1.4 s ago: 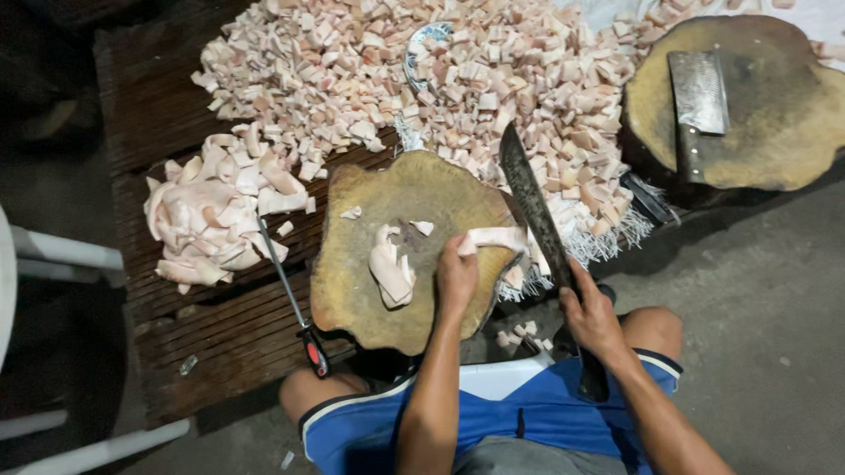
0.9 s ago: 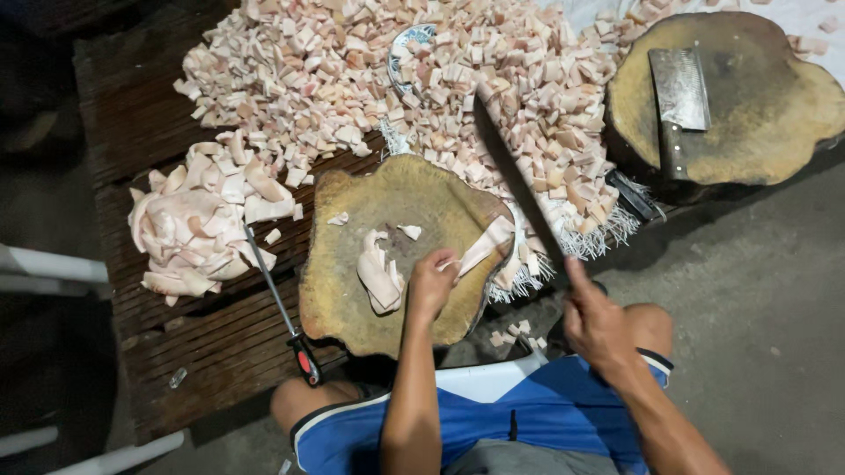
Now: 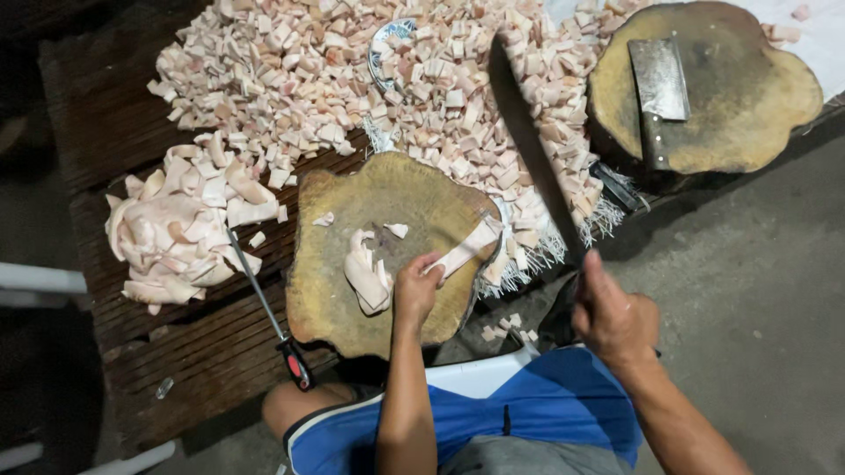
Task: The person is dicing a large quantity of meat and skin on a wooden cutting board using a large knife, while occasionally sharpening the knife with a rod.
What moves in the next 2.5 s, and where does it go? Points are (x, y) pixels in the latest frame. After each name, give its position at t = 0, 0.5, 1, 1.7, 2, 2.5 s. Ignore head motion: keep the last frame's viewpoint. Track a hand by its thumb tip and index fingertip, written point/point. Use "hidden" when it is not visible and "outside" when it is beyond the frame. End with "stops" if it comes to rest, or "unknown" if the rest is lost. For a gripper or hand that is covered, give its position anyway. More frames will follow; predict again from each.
long dark machete knife: (544, 174) (551, 190) (526, 234) (532, 200) (511, 224) (522, 238)
long strip of pork skin: (466, 249) (467, 255) (478, 236) (473, 238) (474, 242) (451, 256)
left hand: (441, 269)/(437, 257) (442, 272)/(439, 262) (485, 248)/(469, 226) (470, 232)/(465, 232) (468, 234)/(461, 237) (452, 242)/(454, 240)
right hand: (583, 301)/(593, 254) (582, 293)/(590, 251) (562, 313)/(542, 262) (568, 293)/(572, 251) (557, 309)/(555, 264) (559, 312)/(555, 266)

